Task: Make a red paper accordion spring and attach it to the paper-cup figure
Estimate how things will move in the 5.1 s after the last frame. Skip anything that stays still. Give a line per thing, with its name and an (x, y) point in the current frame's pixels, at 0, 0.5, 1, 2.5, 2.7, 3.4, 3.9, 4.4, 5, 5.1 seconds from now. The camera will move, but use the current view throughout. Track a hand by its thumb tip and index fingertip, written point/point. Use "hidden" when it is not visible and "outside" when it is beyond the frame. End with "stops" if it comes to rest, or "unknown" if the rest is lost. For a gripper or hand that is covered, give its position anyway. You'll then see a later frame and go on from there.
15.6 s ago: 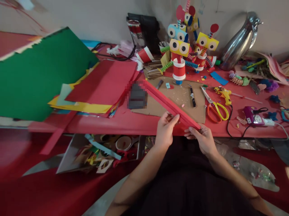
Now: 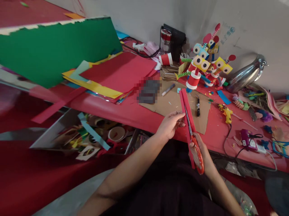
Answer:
red paper strip: (188, 128) (188, 132) (188, 132) (189, 136) (190, 135) (191, 130) (174, 123) (175, 123) (179, 126) (179, 128)
scissors with red and yellow handles: (193, 139) (194, 138) (194, 136) (194, 129) (194, 127) (194, 118) (192, 118) (213, 121) (217, 126) (217, 126)
left hand: (187, 113)/(184, 115) (186, 111)/(184, 112) (186, 111)/(183, 113) (185, 105)/(181, 108) (184, 105)/(182, 108) (185, 102)/(182, 104) (170, 97)/(168, 101) (163, 97)/(166, 99) (171, 109)/(172, 108) (172, 110)/(172, 109)
right hand: (188, 141)/(187, 136) (190, 141)/(188, 133) (190, 138)/(188, 133) (189, 131)/(187, 129) (189, 127)/(187, 127) (187, 117)/(186, 116) (191, 121)/(192, 114) (212, 125)/(213, 120) (194, 126)/(191, 122) (183, 130)/(181, 131)

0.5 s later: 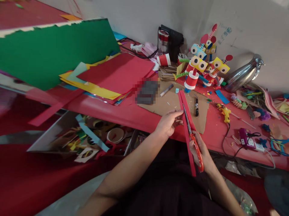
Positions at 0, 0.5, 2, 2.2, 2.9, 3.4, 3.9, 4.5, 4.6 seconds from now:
red paper strip: (187, 132) (187, 132) (188, 136) (189, 135) (190, 130) (172, 123) (174, 123) (178, 126) (177, 128)
scissors with red and yellow handles: (192, 138) (193, 136) (192, 129) (193, 127) (192, 118) (191, 118) (211, 121) (216, 125) (216, 125)
left hand: (184, 111)/(182, 112) (184, 111)/(181, 113) (183, 106)/(180, 109) (183, 106)/(180, 108) (184, 102)/(180, 104) (168, 98)/(166, 101) (161, 98)/(164, 100) (170, 109)/(171, 108) (170, 110)/(170, 109)
right hand: (189, 141)/(186, 133) (188, 138)/(186, 133) (188, 131)/(185, 129) (188, 127)/(186, 126) (185, 117)/(184, 116) (190, 121)/(191, 114) (210, 124)/(211, 119) (192, 126)/(190, 122) (182, 130)/(180, 131)

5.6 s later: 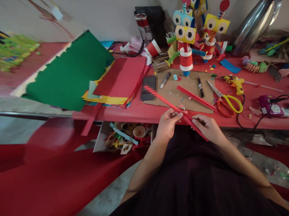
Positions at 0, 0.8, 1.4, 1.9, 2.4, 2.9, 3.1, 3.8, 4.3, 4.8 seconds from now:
red paper strip: (179, 112) (184, 110) (184, 110) (184, 122) (191, 125) (191, 126) (191, 128) (176, 117) (179, 104) (174, 101)
left hand: (186, 114)/(181, 109) (188, 117)/(186, 111) (187, 113)/(185, 116) (162, 90)/(165, 95) (186, 106)/(183, 105) (181, 107)/(179, 106) (185, 108)/(180, 109) (167, 99)/(162, 103) (188, 116)/(187, 112) (185, 112)/(182, 112)
right hand: (192, 121)/(188, 121) (194, 121)/(188, 116) (193, 121)/(190, 116) (190, 129)/(186, 125) (187, 118)/(186, 120) (187, 120)/(184, 119) (185, 117)/(183, 119) (189, 136)/(188, 134) (194, 130)/(194, 132) (191, 135)/(186, 135)

